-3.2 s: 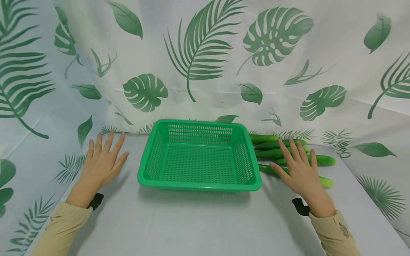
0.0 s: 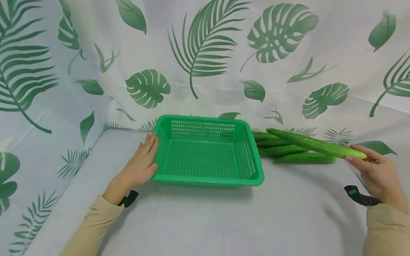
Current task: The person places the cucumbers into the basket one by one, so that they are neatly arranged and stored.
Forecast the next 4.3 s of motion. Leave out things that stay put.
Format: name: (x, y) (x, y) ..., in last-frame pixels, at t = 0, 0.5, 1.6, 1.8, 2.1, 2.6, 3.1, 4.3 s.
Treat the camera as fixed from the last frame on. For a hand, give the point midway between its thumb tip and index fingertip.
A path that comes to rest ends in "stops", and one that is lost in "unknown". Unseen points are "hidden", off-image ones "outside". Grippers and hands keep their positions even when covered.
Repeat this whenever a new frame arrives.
green cucumber: (316, 145) (290, 114) (200, 125) (200, 130) (200, 138) (201, 141) stops
right hand: (352, 150) (328, 117) (228, 119) (229, 126) (230, 133) (232, 134) (250, 115) unknown

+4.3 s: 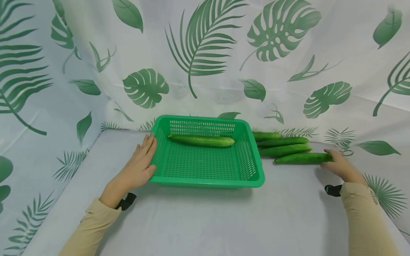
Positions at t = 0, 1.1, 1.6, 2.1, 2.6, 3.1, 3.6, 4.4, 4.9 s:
green cucumber: hidden (303, 168) (304, 169) (309, 166) (318, 148) (289, 127) (236, 119) (202, 142) (198, 148)

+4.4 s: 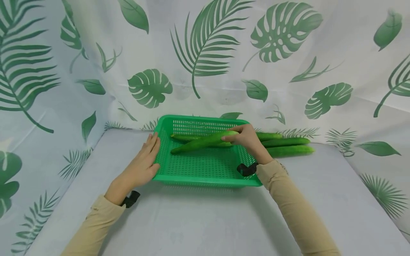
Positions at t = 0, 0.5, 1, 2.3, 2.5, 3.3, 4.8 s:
green cucumber: (286, 151) (286, 151) (286, 151) (283, 151) (284, 151) (288, 160) (309, 128)
right hand: (231, 134) (234, 145) (242, 137) (311, 148) (309, 150) (306, 163) (342, 141)

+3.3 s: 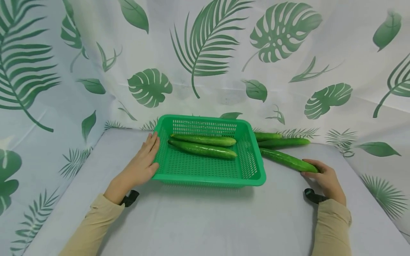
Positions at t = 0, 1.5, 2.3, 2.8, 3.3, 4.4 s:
green cucumber: (287, 160) (308, 128) (221, 134) (208, 154) (204, 159) (204, 162)
right hand: (306, 164) (341, 141) (257, 137) (235, 152) (235, 156) (250, 142)

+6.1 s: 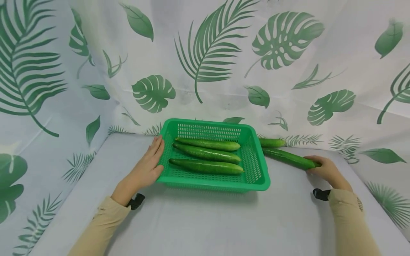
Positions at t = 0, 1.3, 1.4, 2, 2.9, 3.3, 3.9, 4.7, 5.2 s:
green cucumber: (289, 158) (293, 167) (294, 167) (299, 161) (298, 125) (258, 124) (214, 164) (214, 169) (208, 173)
right hand: (312, 164) (314, 173) (315, 173) (326, 167) (336, 136) (299, 132) (247, 163) (242, 172) (243, 173)

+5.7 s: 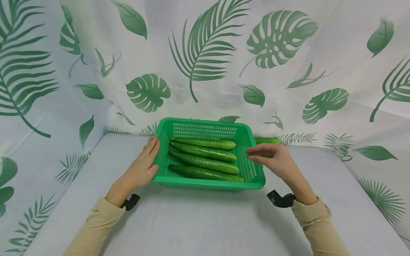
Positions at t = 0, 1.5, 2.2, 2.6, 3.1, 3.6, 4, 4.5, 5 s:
green cucumber: (265, 140) (266, 151) (286, 167) (285, 167) (289, 165) (298, 150) (298, 139) (261, 127) (217, 155)
right hand: (254, 154) (278, 154) (307, 172) (307, 172) (313, 171) (331, 159) (335, 149) (301, 138) (256, 157)

